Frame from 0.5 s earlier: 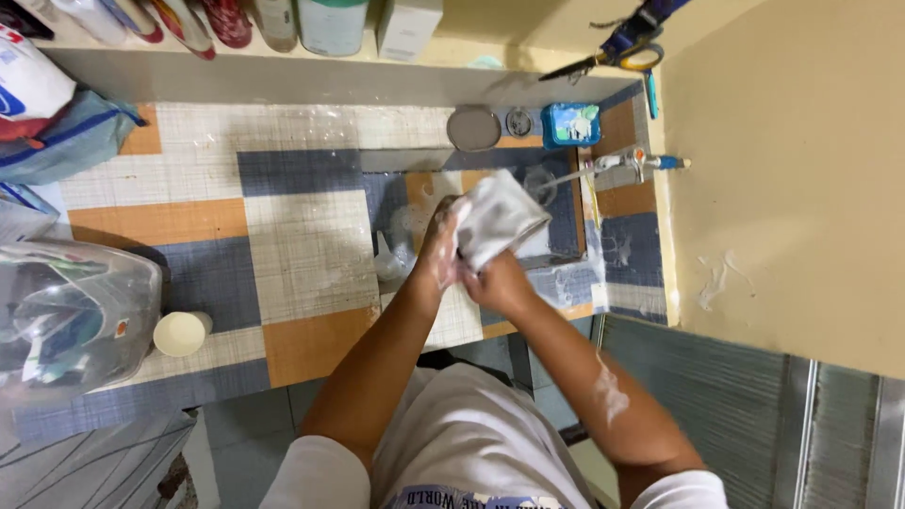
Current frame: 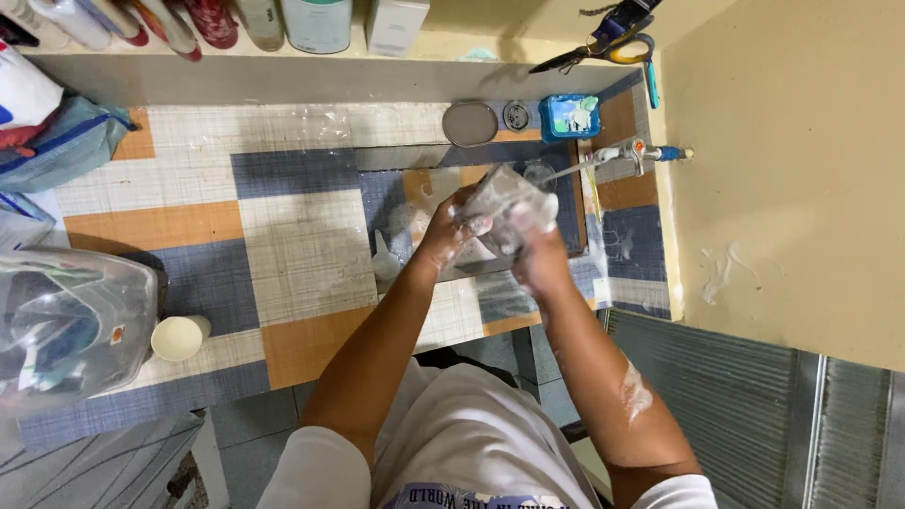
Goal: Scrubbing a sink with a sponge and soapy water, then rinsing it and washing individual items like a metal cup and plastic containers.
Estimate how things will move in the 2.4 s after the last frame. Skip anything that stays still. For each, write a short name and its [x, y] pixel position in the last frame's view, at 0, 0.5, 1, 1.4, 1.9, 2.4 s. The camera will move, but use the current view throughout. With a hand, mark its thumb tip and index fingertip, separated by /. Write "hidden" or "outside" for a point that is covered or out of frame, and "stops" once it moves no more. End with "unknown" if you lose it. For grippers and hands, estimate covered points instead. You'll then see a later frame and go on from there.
soapy gray plastic container: [502, 209] [504, 200] [520, 200] [508, 185] [517, 181] [516, 188]
left hand: [491, 223]/[483, 188] [477, 204]/[472, 174] [467, 187]/[479, 168] [486, 188]/[497, 180] [490, 187]/[501, 178] [493, 191]/[500, 184]
right hand: [521, 215]/[509, 219] [480, 244]/[479, 225] [483, 251]/[475, 231] [485, 247]/[483, 223] [483, 233]/[483, 208] [489, 235]/[489, 213]

